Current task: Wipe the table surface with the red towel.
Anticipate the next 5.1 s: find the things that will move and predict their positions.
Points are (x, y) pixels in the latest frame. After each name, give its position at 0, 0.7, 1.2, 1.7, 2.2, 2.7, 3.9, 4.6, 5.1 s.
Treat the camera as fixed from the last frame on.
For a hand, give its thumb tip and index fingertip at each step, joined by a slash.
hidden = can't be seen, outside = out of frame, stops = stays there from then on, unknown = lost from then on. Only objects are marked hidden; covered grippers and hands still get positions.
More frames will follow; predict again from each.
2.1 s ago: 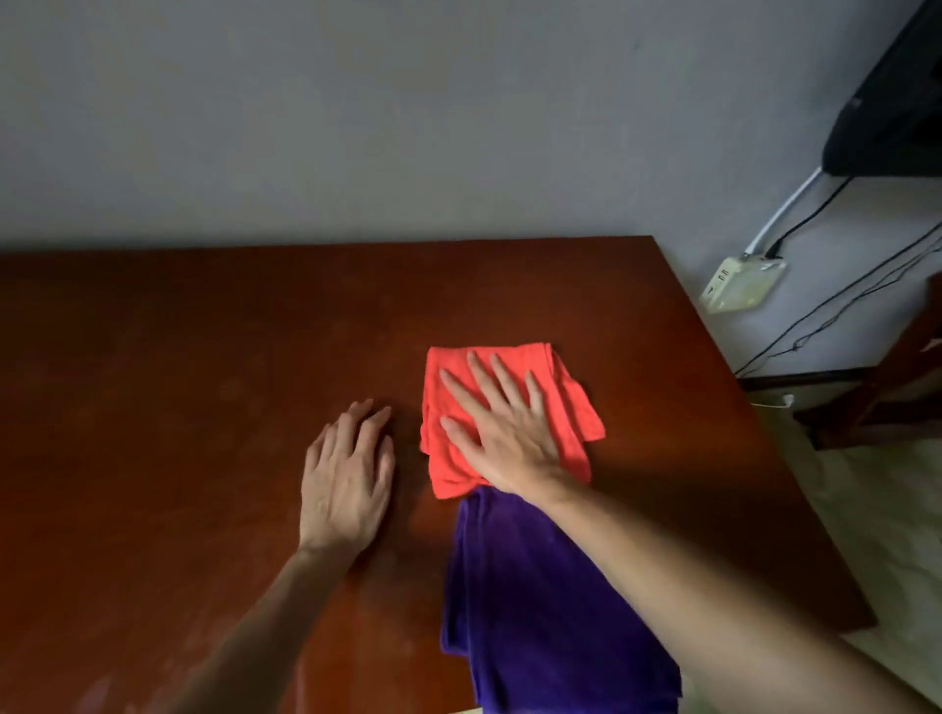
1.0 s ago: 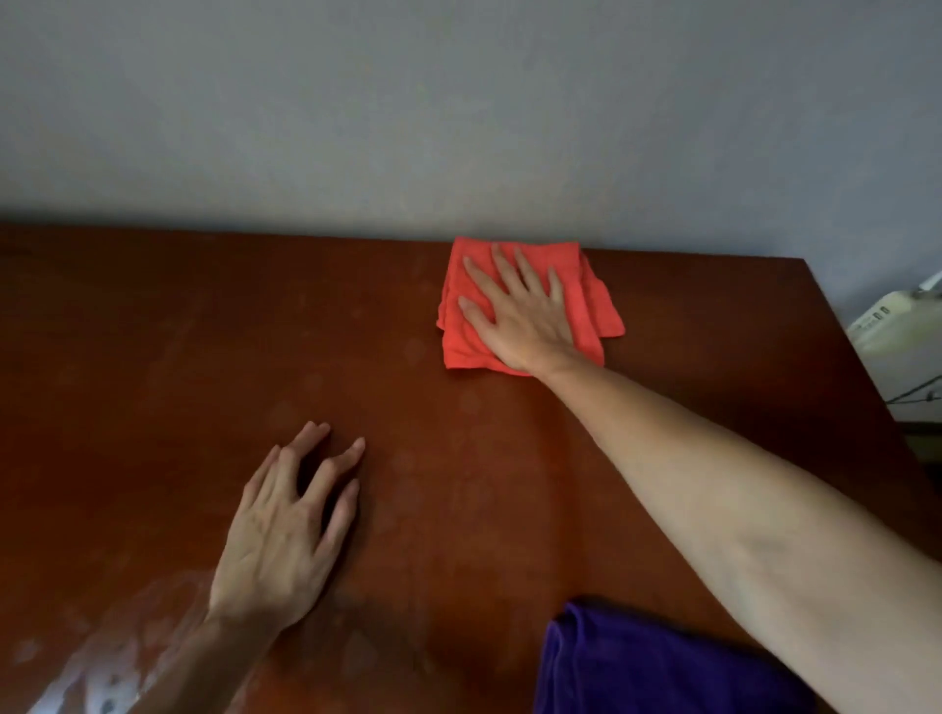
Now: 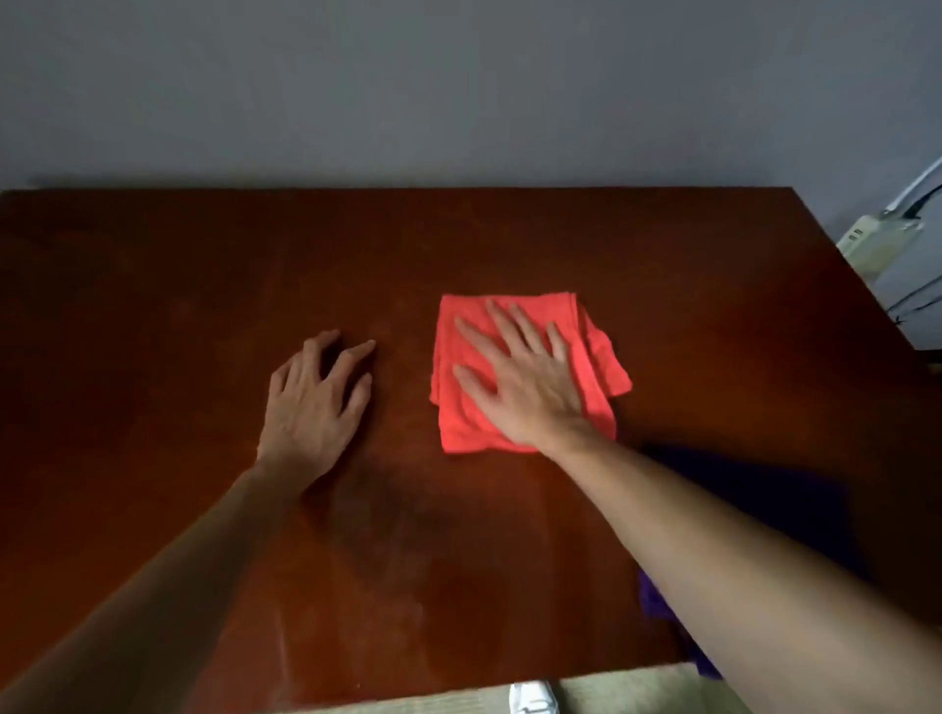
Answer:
red towel: (524, 372) (475, 231) (414, 569) (403, 373) (391, 217) (361, 358) (299, 234) (155, 601) (184, 400)
left hand: (365, 375)/(364, 345) (364, 371)/(370, 343) (286, 428)/(291, 400) (255, 400)/(255, 359) (261, 391)/(267, 351) (225, 380)/(233, 355) (117, 458)/(138, 408) (17, 470)/(49, 430) outside/(9, 400)
right hand: (460, 367)/(462, 322) (422, 226)/(426, 194) (333, 566)/(345, 484) (336, 372)/(351, 323) (336, 214)/(344, 182) (292, 349)/(307, 300) (239, 236)/(251, 202) (68, 630)/(80, 534) (107, 411)/(123, 356)

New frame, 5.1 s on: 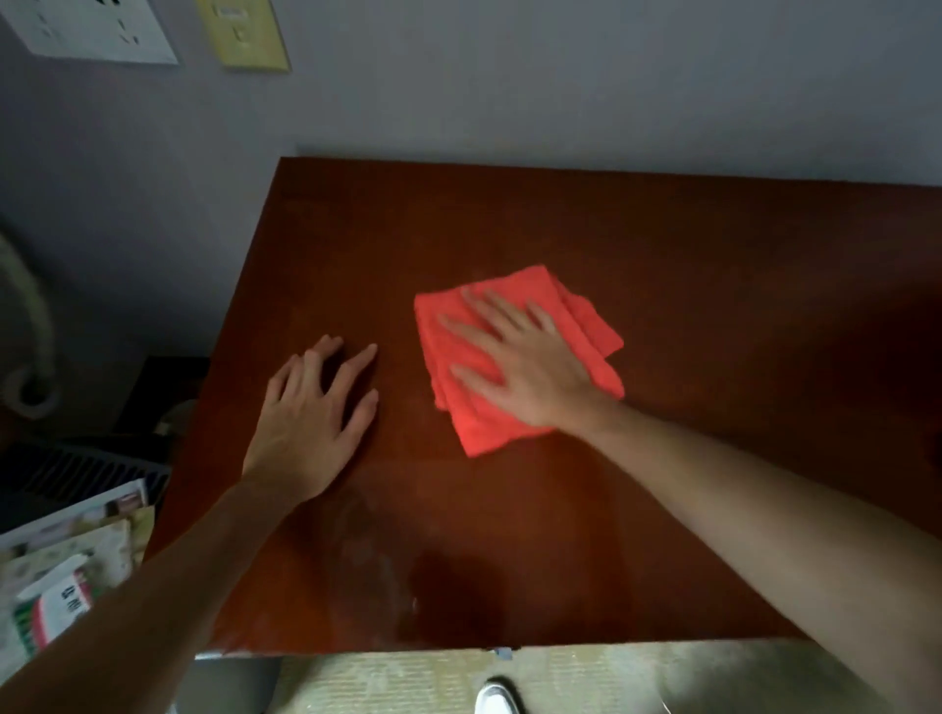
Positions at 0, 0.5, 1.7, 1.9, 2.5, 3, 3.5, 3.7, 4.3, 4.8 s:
red towel: (515, 358) (488, 193) (420, 423) (418, 260) (404, 228) (319, 567) (324, 305) (327, 228) (288, 298) (191, 603)
left hand: (371, 391)/(365, 348) (372, 389)/(370, 345) (283, 402)/(284, 365) (284, 398)/(285, 361) (281, 392)/(288, 359) (193, 445)/(201, 420) (177, 419)/(194, 395) (196, 385)/(216, 370) (108, 365)/(145, 366) (142, 493)/(163, 472)
right hand: (459, 363)/(448, 314) (438, 191)/(436, 165) (361, 451)/(339, 392) (360, 272)/(358, 235) (341, 240)/(345, 204) (230, 641)/(213, 536) (258, 323)/(254, 273) (260, 240)/(265, 202) (206, 310)/(228, 264) (108, 610)/(157, 506)

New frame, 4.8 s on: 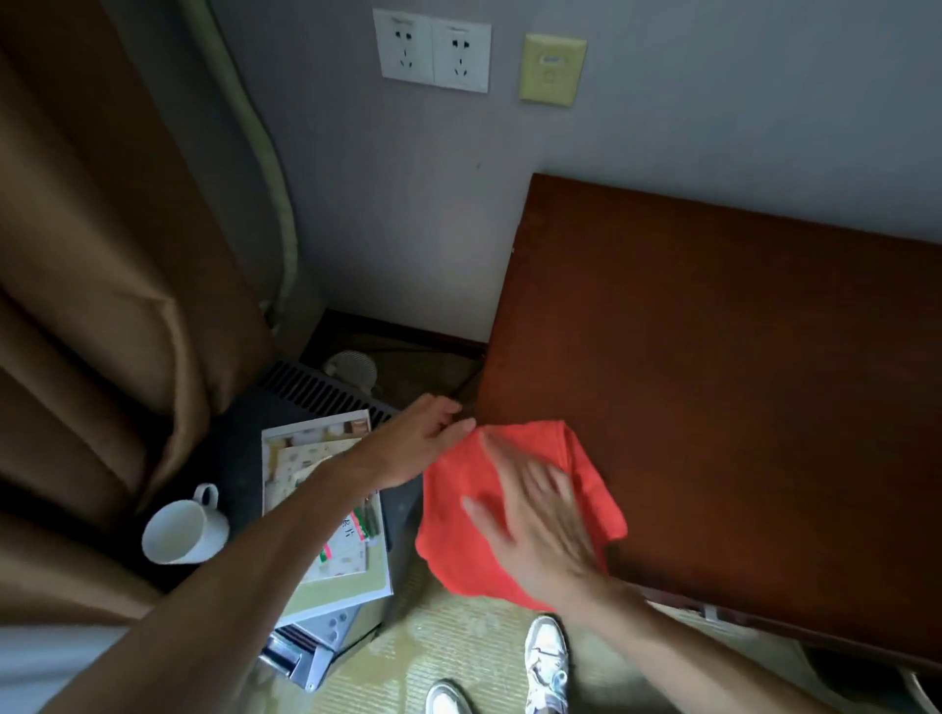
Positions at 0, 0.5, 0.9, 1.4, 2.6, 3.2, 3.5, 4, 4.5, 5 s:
red towel: (514, 508) (527, 456) (561, 403) (542, 462) (571, 207) (682, 505) (696, 521) (674, 255) (696, 274) (844, 564)
left hand: (479, 423)/(459, 411) (509, 415)/(496, 393) (496, 446)/(519, 430) (434, 426)/(444, 412) (524, 380)/(522, 352) (535, 400)/(527, 377) (564, 401)/(555, 374) (600, 382)/(584, 349) (605, 379)/(589, 345) (634, 412)/(624, 386)
right hand: (465, 497)/(484, 435) (549, 414)/(557, 392) (567, 471)/(576, 450) (458, 491)/(462, 429) (523, 197)/(529, 166) (604, 524)/(624, 433) (614, 526)/(634, 445) (617, 247)/(643, 210) (638, 261)/(662, 224) (763, 553)/(778, 472)

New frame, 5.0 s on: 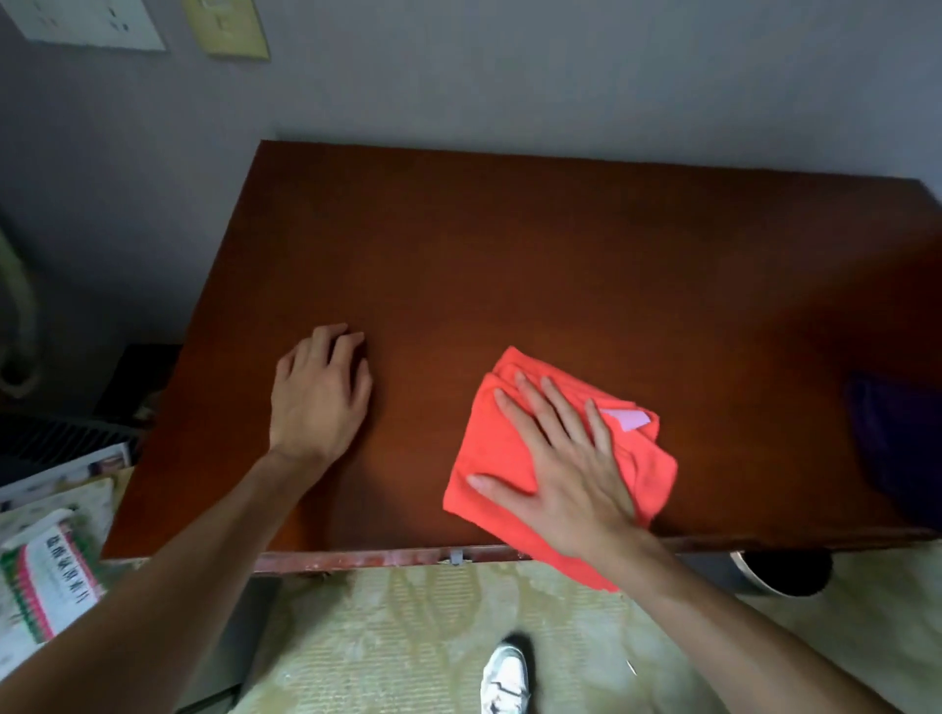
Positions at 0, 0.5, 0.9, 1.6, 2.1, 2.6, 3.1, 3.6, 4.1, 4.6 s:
red towel: (556, 465) (504, 246) (491, 186) (641, 464) (604, 276) (580, 201) (752, 436) (753, 398) (685, 213) (742, 248)
left hand: (358, 365)/(350, 341) (418, 332)/(405, 308) (424, 330)/(416, 300) (449, 343)/(450, 317) (503, 341)/(489, 315) (505, 344)/(491, 313) (514, 345)/(506, 318) (608, 357)/(591, 336) (614, 358)/(595, 326) (623, 354)/(602, 323)
right hand: (476, 476)/(500, 391) (447, 256)/(457, 209) (438, 182)/(456, 148) (565, 454)/(594, 381) (544, 258)/(577, 220) (529, 178)/(565, 154) (683, 422)/(700, 363) (688, 377)/(704, 323) (636, 199)/(656, 171) (696, 239)/(701, 203)

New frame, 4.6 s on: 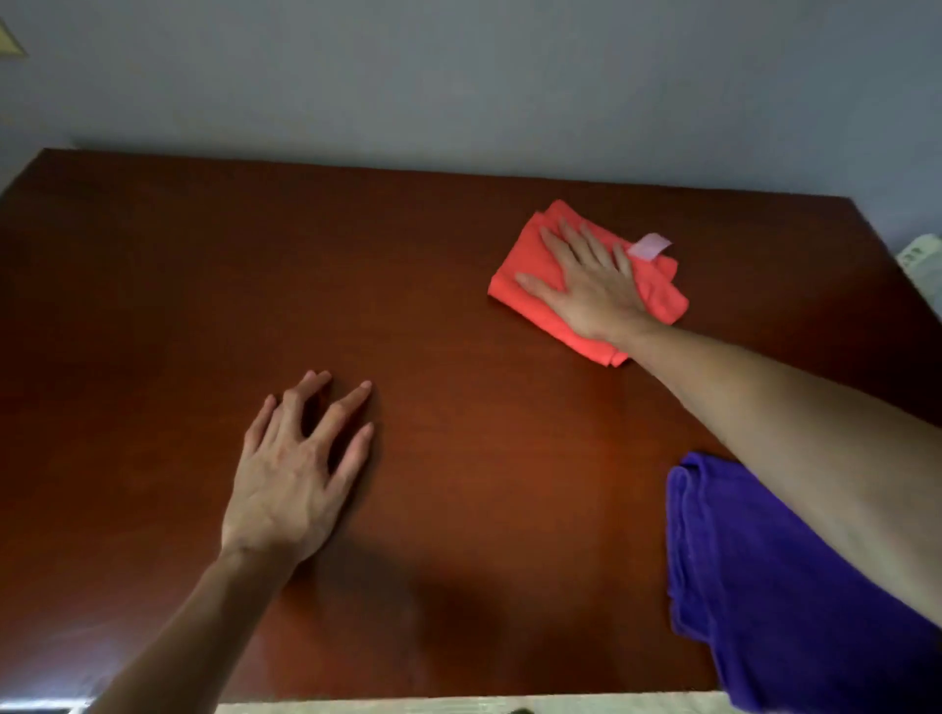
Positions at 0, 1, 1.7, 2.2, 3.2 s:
red towel: (587, 284) (666, 226) (846, 388) (837, 291) outside
left hand: (363, 430)/(364, 383) (630, 394)/(612, 358) (642, 390)/(607, 363) (716, 332)/(686, 310) (727, 333)/(692, 309)
right hand: (522, 273)/(546, 227) (617, 226)/(617, 187) (784, 392)/(771, 324) (790, 288)/(781, 243) (916, 464)/(890, 380)

